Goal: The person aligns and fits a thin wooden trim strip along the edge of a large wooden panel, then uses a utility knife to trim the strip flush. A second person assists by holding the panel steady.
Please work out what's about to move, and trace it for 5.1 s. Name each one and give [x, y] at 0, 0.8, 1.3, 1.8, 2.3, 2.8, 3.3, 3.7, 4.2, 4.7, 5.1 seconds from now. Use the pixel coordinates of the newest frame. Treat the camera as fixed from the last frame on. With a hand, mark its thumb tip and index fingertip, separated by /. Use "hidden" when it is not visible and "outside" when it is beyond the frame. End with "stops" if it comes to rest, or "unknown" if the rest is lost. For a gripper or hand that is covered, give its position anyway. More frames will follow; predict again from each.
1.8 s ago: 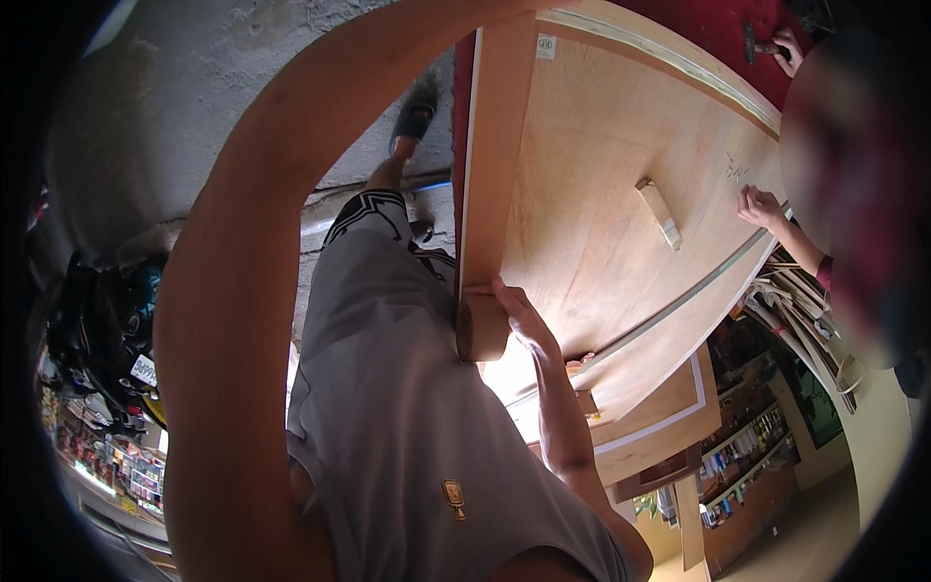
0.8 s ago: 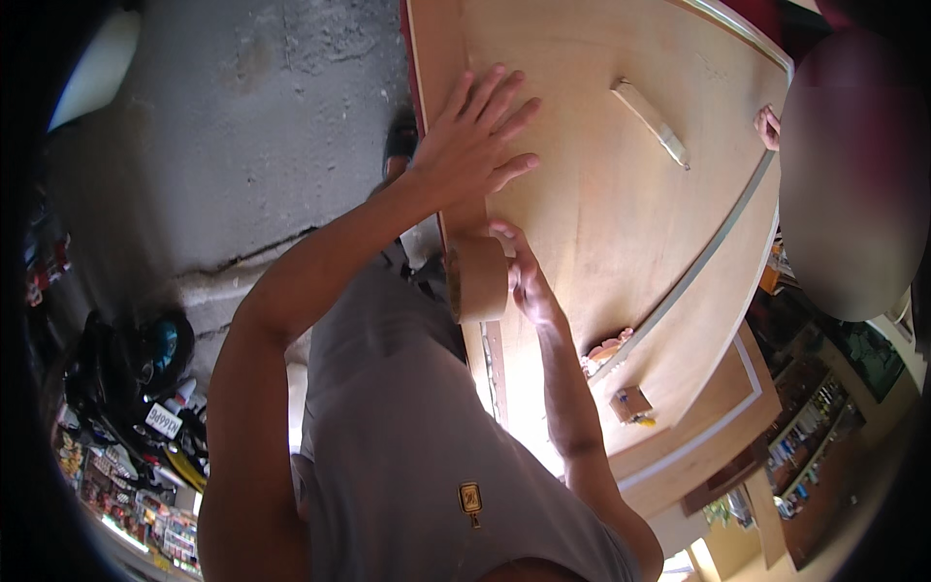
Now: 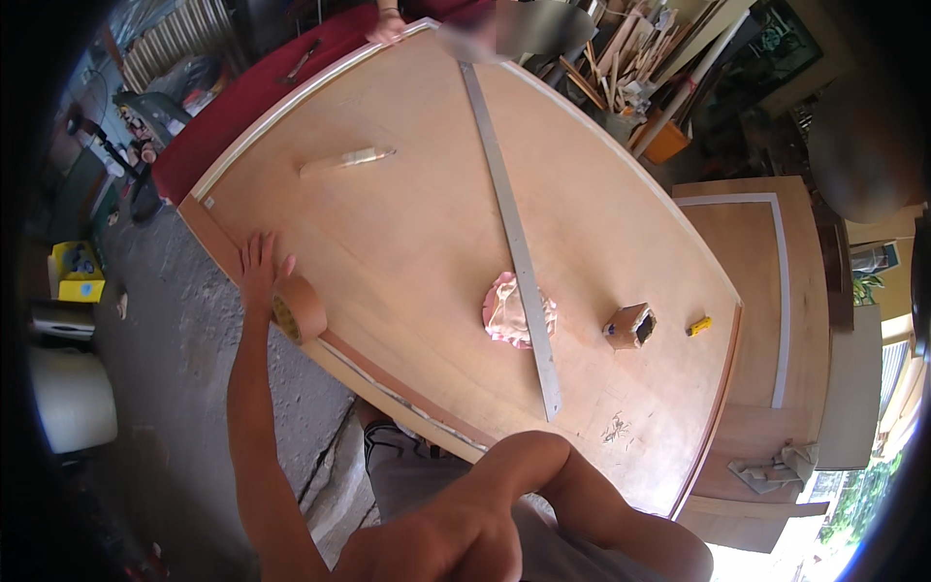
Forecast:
roll of brown packing tape: [298, 308] [298, 308] [306, 311] [381, 386] [447, 426] [465, 443] [472, 443] [477, 443] [474, 445] [472, 445] [474, 434]
left hand: [290, 259]/[270, 232] [289, 263]/[265, 239] [301, 250]/[274, 227] [303, 249]/[276, 228] [300, 252]/[274, 229] [303, 250]/[276, 230] [301, 249]/[274, 230] [301, 247]/[275, 228] [300, 248]/[275, 229] [310, 259]/[282, 235] [445, 372]/[418, 336]
right hand: outside outside [321, 346]/[323, 318] [394, 411]/[389, 400] [461, 441]/[459, 425] [460, 431]/[455, 435] [450, 409]/[459, 435] [454, 408]/[465, 435] [452, 410]/[463, 438] [446, 406]/[455, 437] [448, 395]/[451, 408]

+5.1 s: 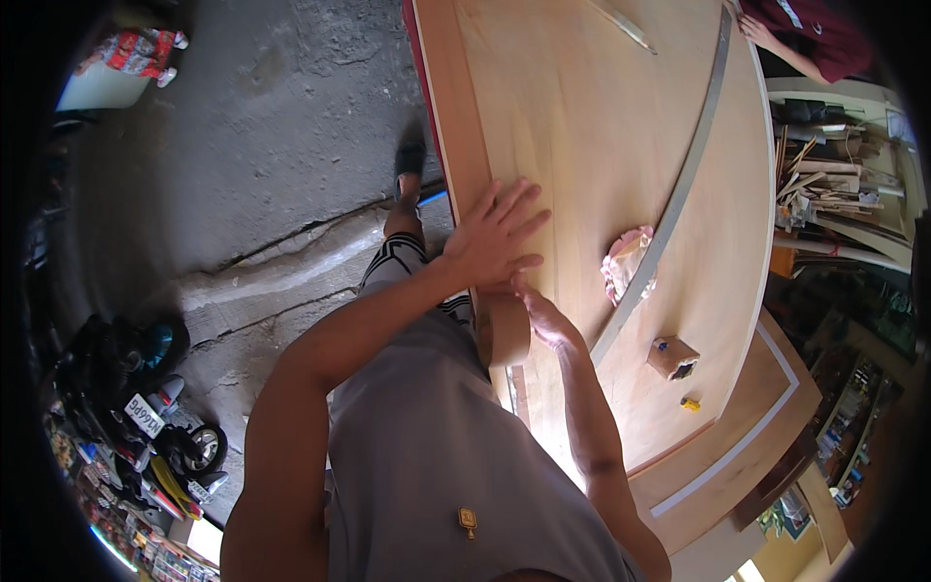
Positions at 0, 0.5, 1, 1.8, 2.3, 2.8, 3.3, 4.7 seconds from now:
roll of brown packing tape: [503, 329] [503, 321] [510, 353] [525, 418] [519, 411] [516, 409] [515, 399] [531, 473]
left hand: [539, 258]/[546, 207] [532, 203]/[531, 154] [511, 118]/[496, 67] [511, 120]/[494, 68] unknown
right hand: [516, 276]/[495, 286] [492, 359]/[494, 334] [517, 397]/[510, 374] [509, 396]/[498, 394] [516, 364]/[499, 392] [515, 361]/[497, 393] [523, 347]/[492, 371] [524, 488]/[528, 476]

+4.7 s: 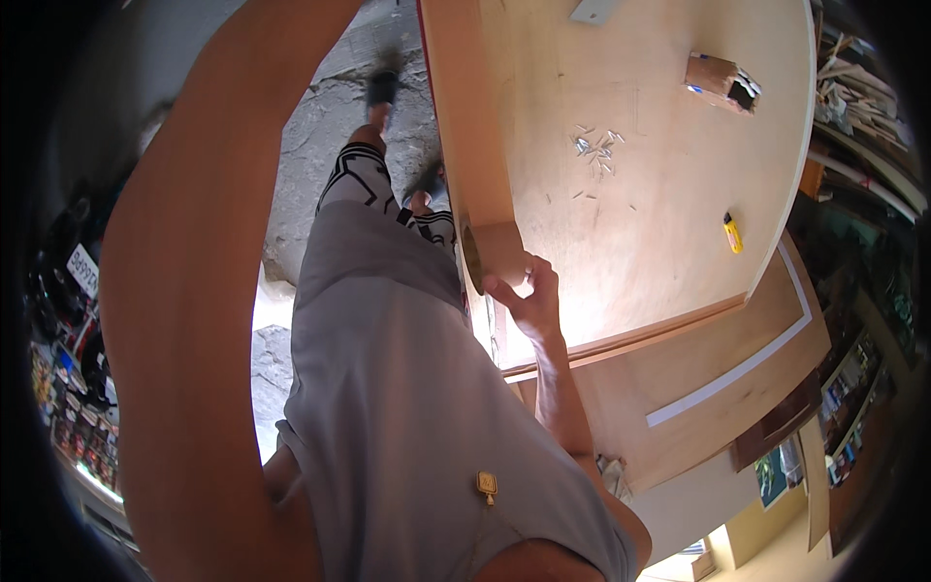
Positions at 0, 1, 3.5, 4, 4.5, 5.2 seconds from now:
roll of brown packing tape: [495, 256] [496, 296] [494, 396] [491, 389] [488, 382] [486, 359]
right hand: [478, 281]/[489, 267] [499, 247]/[477, 266] [493, 394]/[490, 387] [489, 385]/[488, 380] [490, 375]/[487, 374] [483, 356]/[479, 357]

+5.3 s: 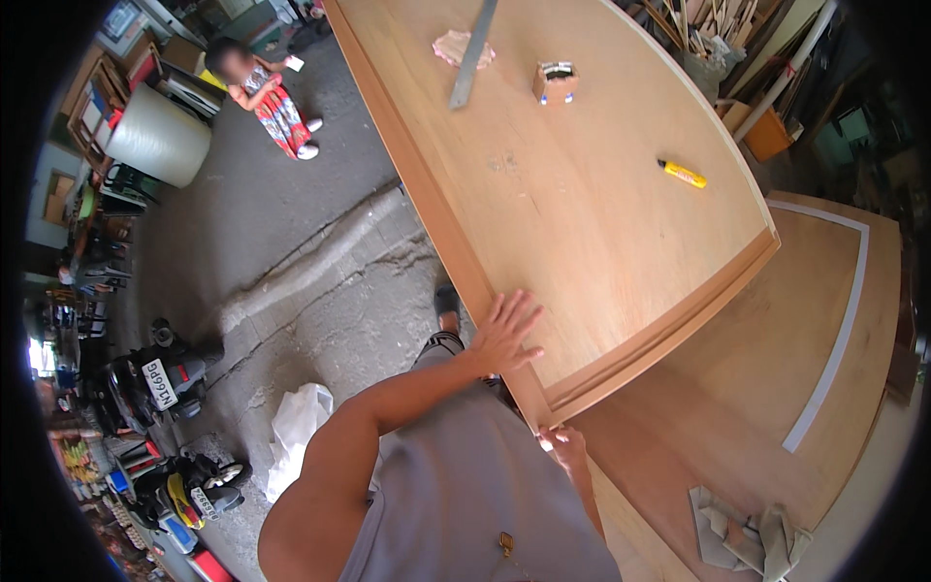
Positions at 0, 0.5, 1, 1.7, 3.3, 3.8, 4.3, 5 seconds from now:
left hand: [541, 350]/[539, 306] [479, 217]/[451, 187] [437, 131]/[415, 111] [387, 57]/[374, 44] [336, 16]/[337, 12] [340, 10]/[339, 8] [330, 11]/[333, 9] [335, 38]/[345, 31]
right hand: [540, 430]/[541, 437] [545, 438]/[557, 443] [444, 256]/[459, 244] [357, 124]/[378, 103] [308, 81]/[322, 85] [315, 79]/[330, 85] [314, 83]/[328, 90] [309, 109]/[323, 118]

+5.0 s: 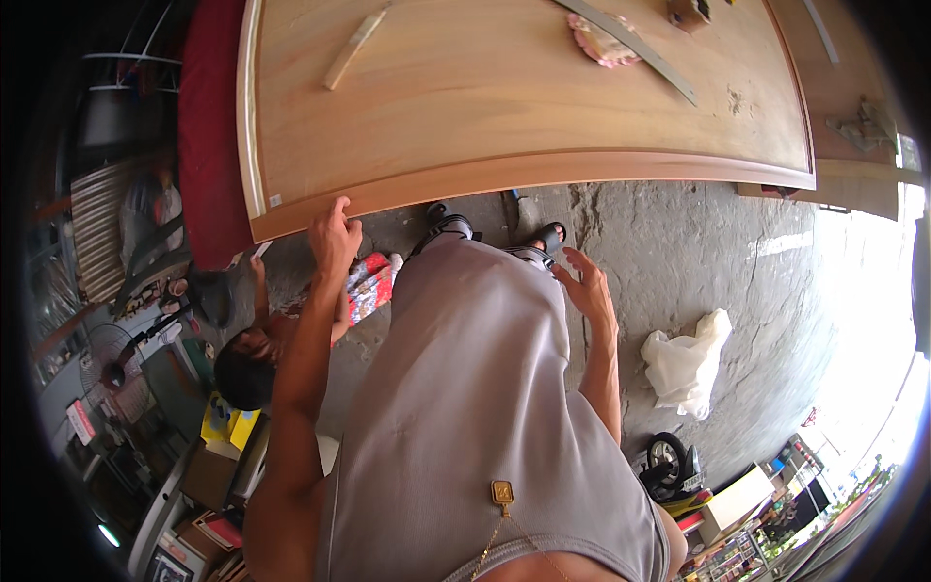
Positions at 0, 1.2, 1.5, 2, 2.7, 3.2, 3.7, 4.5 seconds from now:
left hand: [354, 222]/[349, 202] [351, 208]/[341, 195] [394, 200]/[386, 186] [511, 180]/[504, 163] [647, 181]/[644, 164] [715, 185]/[714, 170] [766, 186]/[765, 174] [798, 193]/[795, 180]
right hand: [555, 269]/[567, 250] [669, 309]/[674, 296] [670, 298]/[675, 284] [676, 304]/[681, 291] [741, 244]/[743, 234] [785, 220]/[784, 212] [809, 194]/[808, 190] [806, 185]/[805, 180]

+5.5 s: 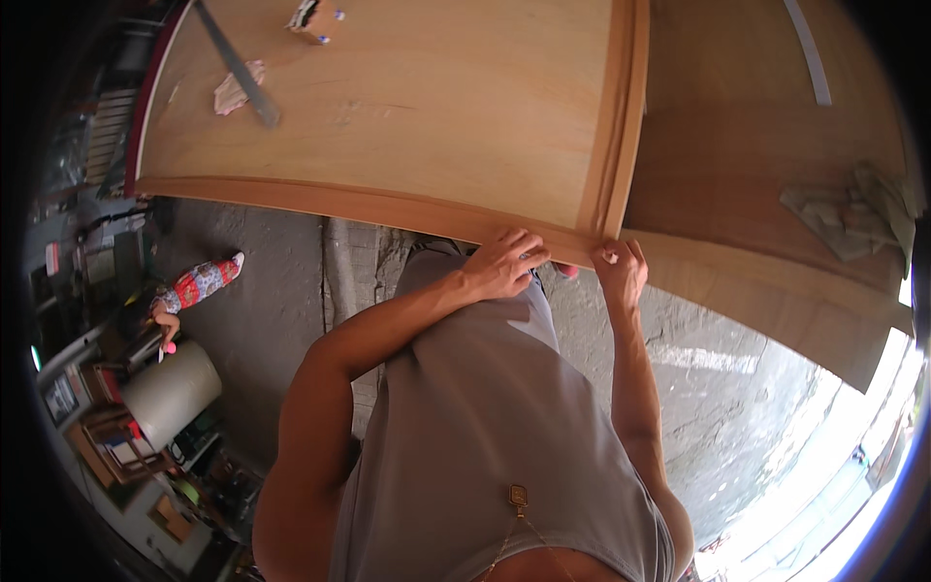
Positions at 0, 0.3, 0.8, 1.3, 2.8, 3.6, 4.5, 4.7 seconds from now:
yellow utility knife: hidden outside outside outside [651, 283] [609, 267] [607, 272] [606, 276]
left hand: [529, 276]/[545, 256] [483, 268]/[498, 242] [361, 238]/[361, 208] [265, 227]/[257, 204] [595, 258]/[591, 233] [593, 250]/[589, 232] stops
right hand: [603, 249]/[606, 247] [611, 240]/[616, 241] [617, 233]/[620, 234] [529, 41]/[530, 21] [647, 271]/[658, 270] [598, 274]/[610, 260] [596, 283]/[610, 261] [595, 287]/[609, 264]

